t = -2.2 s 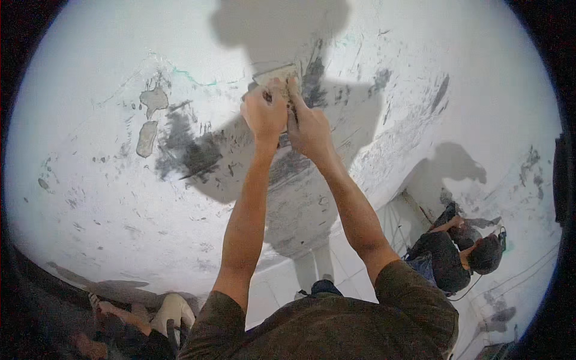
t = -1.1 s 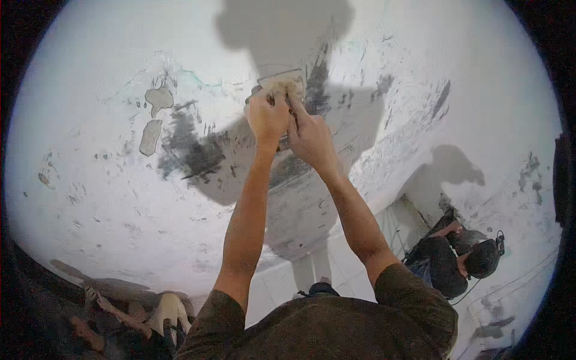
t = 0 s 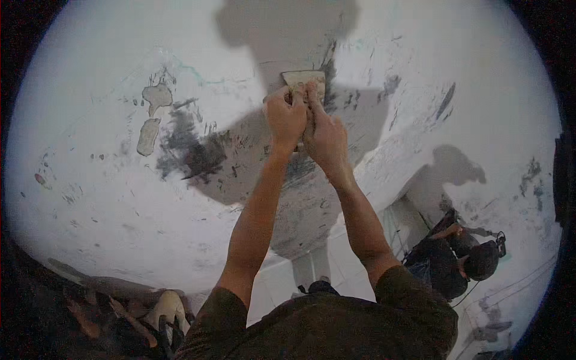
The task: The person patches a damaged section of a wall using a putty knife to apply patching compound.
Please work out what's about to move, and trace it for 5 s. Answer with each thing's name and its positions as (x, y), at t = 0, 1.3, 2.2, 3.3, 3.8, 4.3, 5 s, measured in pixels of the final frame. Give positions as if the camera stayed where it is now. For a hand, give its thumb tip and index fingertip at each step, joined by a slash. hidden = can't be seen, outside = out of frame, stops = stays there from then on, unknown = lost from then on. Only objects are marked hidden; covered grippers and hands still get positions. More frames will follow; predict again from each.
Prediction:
putty knife with wooden handle: (304, 89) (278, 244) (330, 305) (272, 348) (280, 274) (216, 187) (247, 110)
left hand: (299, 85)/(300, 100) (271, 244)/(272, 242) (324, 309)/(322, 301) (258, 348)/(265, 346) (269, 281)/(270, 276) (200, 180)/(213, 197) (238, 98)/(233, 116)
right hand: (309, 111)/(314, 82) (280, 256)/(279, 255) (331, 305)/(328, 314) (269, 345)/(266, 350) (281, 272)/(274, 274) (212, 183)/(211, 197) (252, 95)/(243, 100)

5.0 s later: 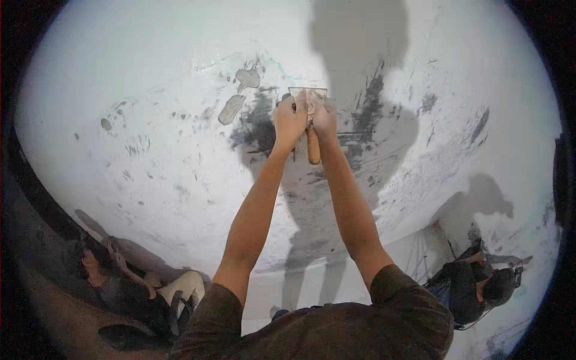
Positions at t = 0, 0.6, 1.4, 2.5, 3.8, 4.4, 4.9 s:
putty knife with wooden handle: (310, 107) (317, 104) (326, 102) (333, 105) (338, 94) (345, 92) (347, 96)
left hand: (305, 95)/(298, 110) (310, 93)/(307, 108) (322, 90)/(317, 110) (326, 93)/(322, 110) (334, 82)/(330, 95) (337, 81)/(336, 91) (340, 86)/(339, 94)
right hand: (315, 96)/(306, 99) (323, 94)/(316, 106) (333, 93)/(325, 109) (341, 95)/(334, 110) (344, 84)/(338, 100) (350, 85)/(344, 100) (354, 87)/(350, 105)

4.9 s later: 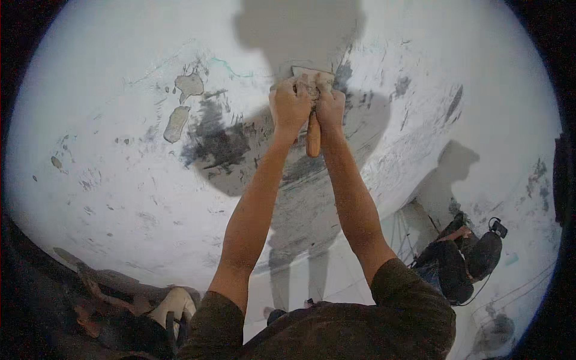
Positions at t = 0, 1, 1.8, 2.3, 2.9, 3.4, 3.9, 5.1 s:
putty knife with wooden handle: (312, 88) (314, 90) (323, 83) (334, 90) (333, 87) (330, 84) (323, 93) (334, 83)
left hand: (303, 78)/(303, 86) (305, 77)/(297, 86) (318, 70)/(311, 76) (329, 76)/(323, 87) (327, 74)/(323, 79) (327, 68)/(320, 77) (316, 81)/(309, 92) (334, 72)/(323, 86)
right hand: (321, 77)/(317, 99) (320, 83)/(319, 102) (332, 72)/(322, 87) (343, 78)/(333, 90) (340, 71)/(331, 86) (336, 70)/(328, 84) (326, 83)/(320, 92) (343, 71)/(335, 83)

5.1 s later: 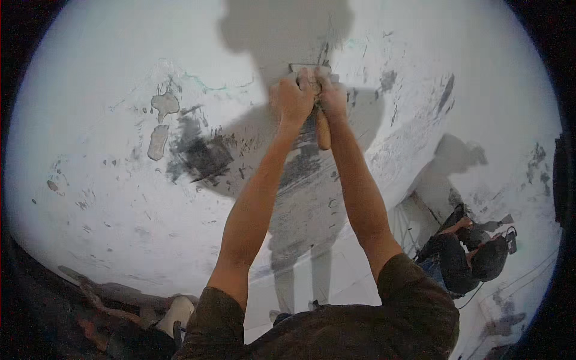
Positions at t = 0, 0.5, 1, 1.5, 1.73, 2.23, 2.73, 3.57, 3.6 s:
putty knife with wooden handle: (313, 85) (311, 84) (313, 84) (315, 89) (317, 83) (321, 84) (333, 197) outside outside
left hand: (311, 73)/(303, 88) (304, 71)/(300, 82) (308, 69)/(303, 81) (309, 77)/(303, 82) (310, 68)/(303, 78) (316, 73)/(305, 80) (314, 202)/(309, 214) outside outside
right hand: (322, 71)/(314, 84) (316, 72)/(313, 84) (321, 71)/(314, 86) (321, 76)/(314, 87) (323, 69)/(317, 82) (326, 71)/(318, 84) (334, 184)/(326, 195) outside outside

